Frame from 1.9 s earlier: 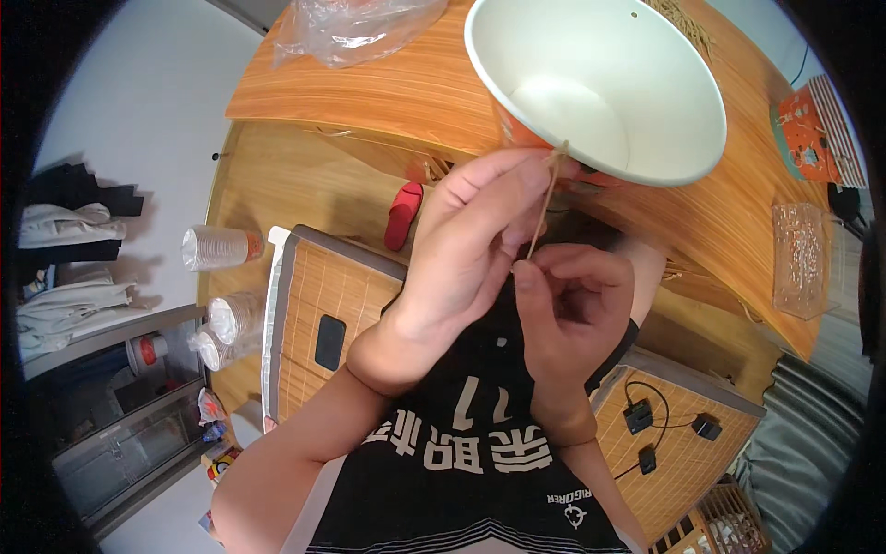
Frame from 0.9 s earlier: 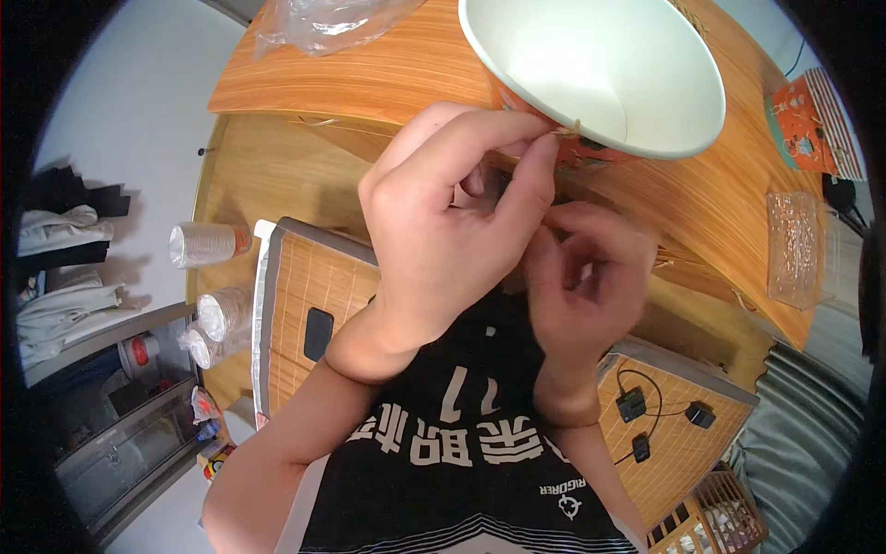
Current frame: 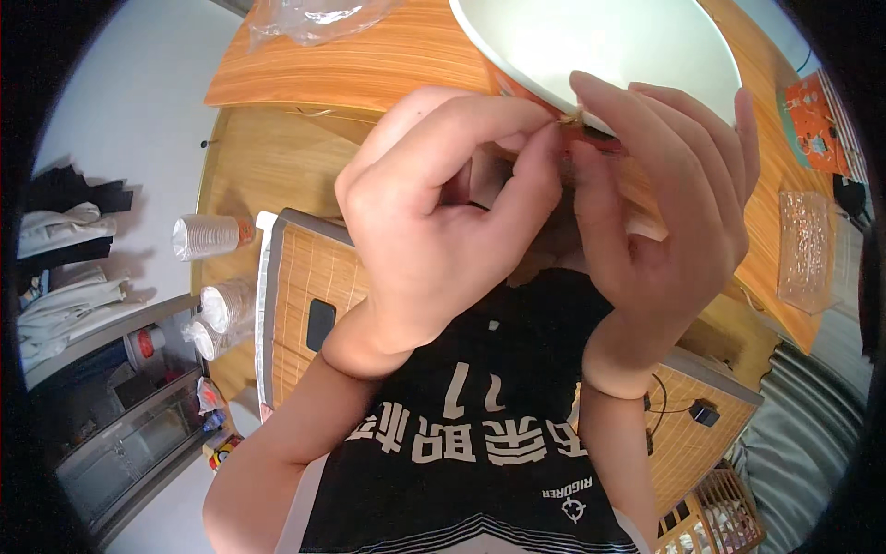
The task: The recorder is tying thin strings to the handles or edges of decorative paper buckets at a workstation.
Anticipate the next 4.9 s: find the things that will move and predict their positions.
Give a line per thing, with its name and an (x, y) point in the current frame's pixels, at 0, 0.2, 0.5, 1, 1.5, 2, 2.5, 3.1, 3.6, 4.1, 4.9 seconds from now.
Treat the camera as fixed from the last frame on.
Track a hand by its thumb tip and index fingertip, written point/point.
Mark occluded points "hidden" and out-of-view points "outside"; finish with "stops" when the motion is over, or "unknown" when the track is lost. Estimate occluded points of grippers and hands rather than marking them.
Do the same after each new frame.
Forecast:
thin tan twine string: (572, 119) (562, 121) (552, 127) (547, 142) (535, 141) (535, 130) (521, 112) (525, 133) stops
left hand: (529, 127)/(531, 119) (508, 128)/(511, 126) (502, 138)/(505, 138) (520, 135)/(523, 124) (504, 167)/(508, 133) (543, 150)/(524, 124) (535, 119)/(512, 102) (537, 155)/(518, 137) (529, 137)/(516, 129) (531, 139)/(520, 126) (506, 138)/(500, 115)
right hand: (593, 140)/(575, 98) (583, 141)/(565, 95) (576, 135)/(562, 97) (621, 144)/(647, 104) (509, 198)/(531, 153) (501, 181)/(508, 156) (478, 221)/(474, 194) (491, 226)/(490, 212) (490, 250)/(488, 242) (489, 239)/(490, 232) (542, 128)/(539, 88)

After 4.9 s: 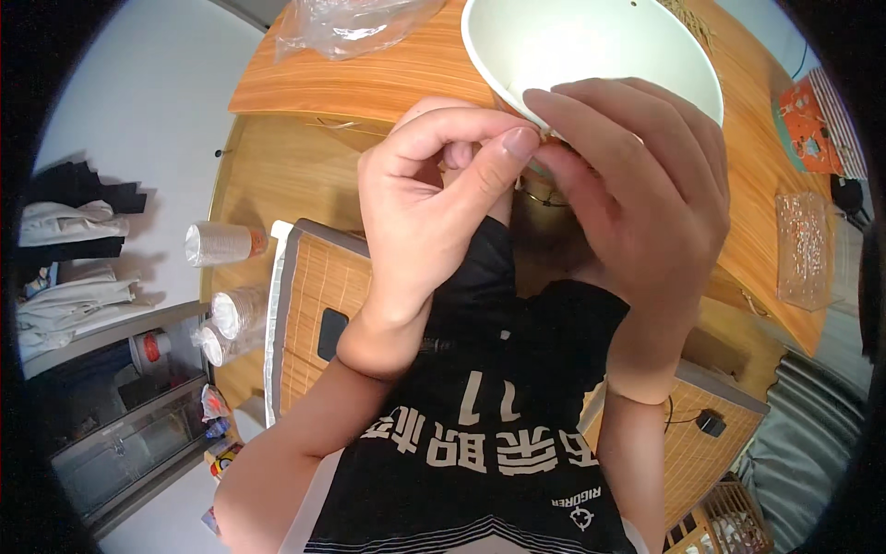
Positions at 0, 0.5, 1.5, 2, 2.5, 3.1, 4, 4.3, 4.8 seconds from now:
orange paper bucket with white interior: (592, 66) (579, 71) (591, 83) (592, 73) (591, 71) (583, 68) (573, 70) (575, 74) (572, 78)
thin tan twine string: (543, 137) (527, 157) (529, 150) (540, 129) (542, 147) (532, 145) (530, 147) (531, 176) (529, 172)
left hand: (524, 146)/(519, 127) (505, 133)/(485, 97) (474, 116)/(480, 69) (496, 131)/(551, 112) (495, 107)/(512, 87) (515, 125)/(529, 101) (513, 190)/(502, 92) (506, 141)/(508, 118) (517, 141)/(505, 118)
right hand: (555, 137)/(553, 103) (573, 142)/(563, 108) (559, 143)/(540, 110) (568, 148)/(556, 122) (563, 156)/(556, 132) (552, 153)/(562, 135) (560, 160)/(561, 138) (571, 163)/(566, 143) (560, 163)/(567, 153)

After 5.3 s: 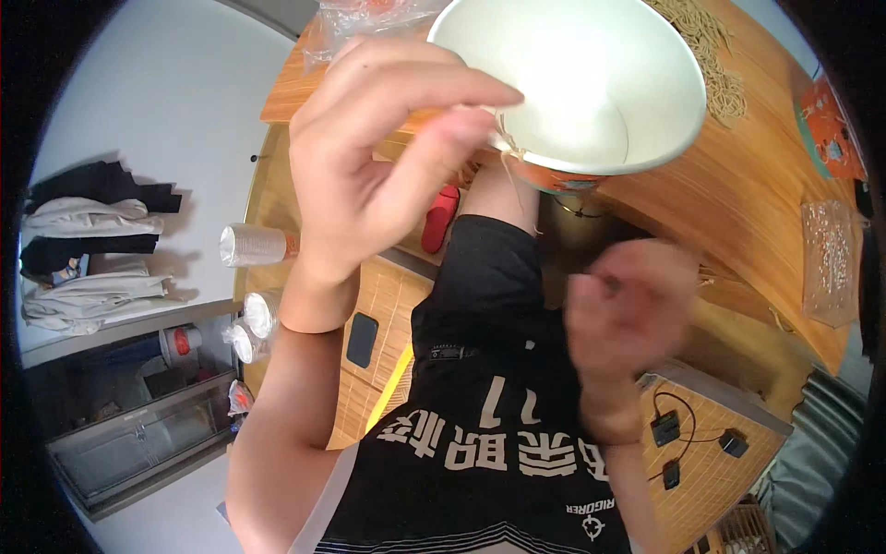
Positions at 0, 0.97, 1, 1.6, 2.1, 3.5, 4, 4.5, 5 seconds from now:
orange paper bucket with white interior: (568, 89) (566, 88) (564, 89) (549, 83) (603, 46) (612, 60) stops
thin tan twine string: (514, 177) (628, 78) (627, 75) (615, 65) (672, 93) (544, 137) (499, 86) (510, 87) (514, 89)
left hand: (471, 111)/(487, 97) (445, 116)/(449, 109) (445, 117)/(448, 111) (459, 20)/(433, 14) outside (545, 319)/(556, 308) (455, 184)/(482, 170) (417, 161)/(425, 146) (554, 232)/(551, 176)

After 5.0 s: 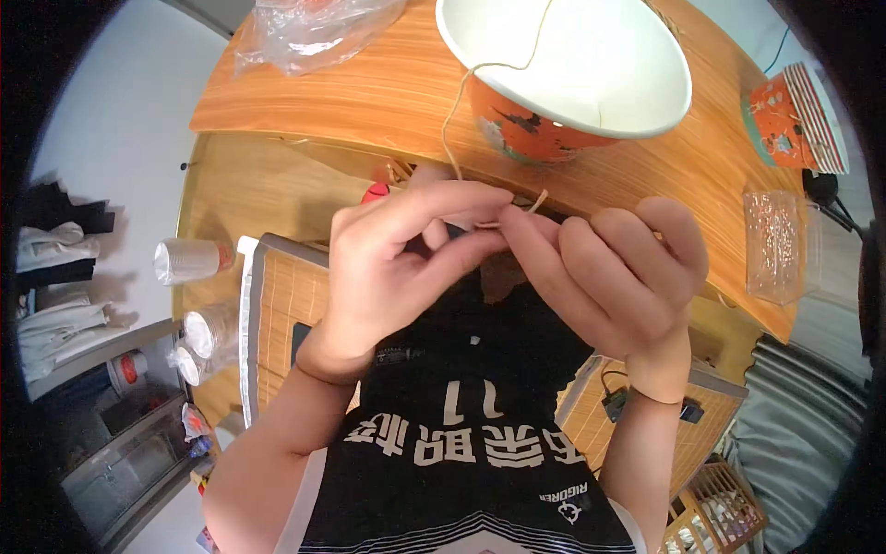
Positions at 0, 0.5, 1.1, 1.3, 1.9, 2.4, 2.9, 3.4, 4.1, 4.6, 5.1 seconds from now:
orange paper bucket with white interior: (561, 72) (557, 69) (561, 69) (559, 69) (562, 67) (560, 58) (554, 48) (547, 48) (564, 65) (561, 79) (556, 80)
thin tan twine string: (458, 97) (466, 94) (470, 79) (468, 79) (475, 66) (505, 71) (509, 70) (511, 64) (521, 66) (503, 66) (505, 72)
left hand: (495, 240)/(493, 187) (504, 182)/(497, 173) (522, 181)/(512, 176) (526, 176)/(515, 172) (533, 161)/(520, 157) (542, 151)/(530, 142) (557, 150)/(545, 140) (483, 157)/(467, 112) (506, 135)/(503, 112) (498, 150)/(493, 113) (496, 170)/(507, 133)
right hand: (550, 228)/(523, 218) (631, 140)/(628, 111) (622, 142)/(620, 123) (620, 141)/(619, 124) (617, 143)/(619, 124) (579, 116)/(585, 118) (582, 124)/(583, 123) (589, 134)/(586, 112) (546, 191)/(520, 187) (490, 193)/(485, 155) (504, 156)/(480, 140)

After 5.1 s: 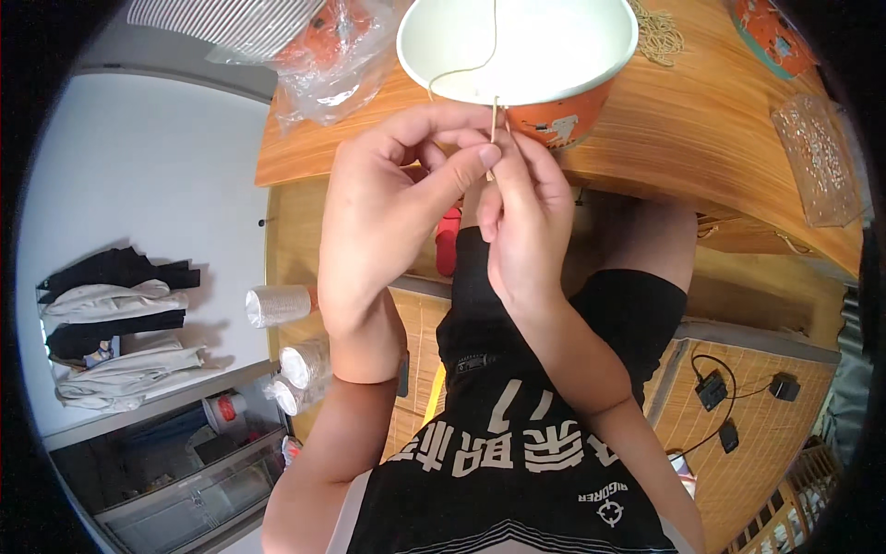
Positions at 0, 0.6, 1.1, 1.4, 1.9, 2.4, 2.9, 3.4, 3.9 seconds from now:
orange paper bucket with white interior: (521, 58) (519, 64) (517, 72) (520, 63) (517, 63) (519, 66) (509, 68) (499, 68) (484, 74)
thin tan twine string: (471, 69) (480, 85) (482, 93) (488, 94) (489, 96) (492, 96) (489, 96) (480, 98) (471, 90)
left hand: (488, 151)/(491, 118) (478, 126)/(476, 127) (488, 139)/(483, 133) (493, 145)/(491, 136) (479, 134)/(492, 135) (493, 145)/(489, 139) (499, 147)/(493, 139) (512, 160)/(498, 143) (507, 160)/(495, 142)
right hand: (500, 140)/(482, 133) (484, 180)/(481, 171) (485, 176)/(479, 157) (504, 167)/(504, 138) (520, 171)/(519, 141) (508, 171)/(510, 155) (530, 174)/(526, 158) (547, 168)/(517, 145) (504, 133)/(515, 97)

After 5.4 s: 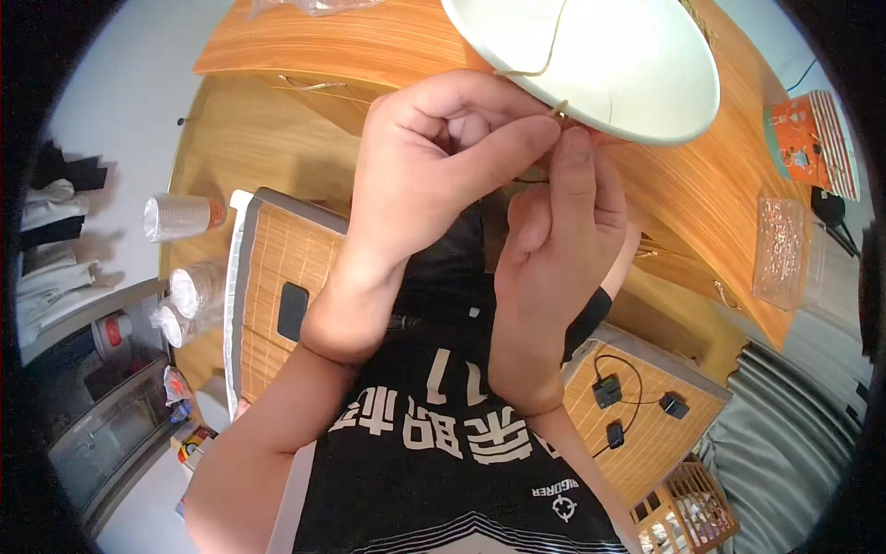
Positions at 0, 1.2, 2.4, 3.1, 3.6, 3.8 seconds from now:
orange paper bucket with white interior: (581, 61) (577, 53) (553, 38) (546, 41) (553, 42) (580, 13)
thin tan twine string: (544, 69) (545, 69) (517, 57) (501, 52) (502, 42) outside
left hand: (541, 131)/(540, 120) (546, 137)/(542, 118) (539, 143)/(542, 124) (530, 129)/(537, 117) (539, 130)/(544, 117) (563, 107)/(563, 78)
right hand: (578, 137)/(545, 127) (560, 145)/(567, 131) (572, 141)/(567, 119) (577, 136)/(573, 119) (613, 127)/(595, 111) (632, 108)/(616, 86)

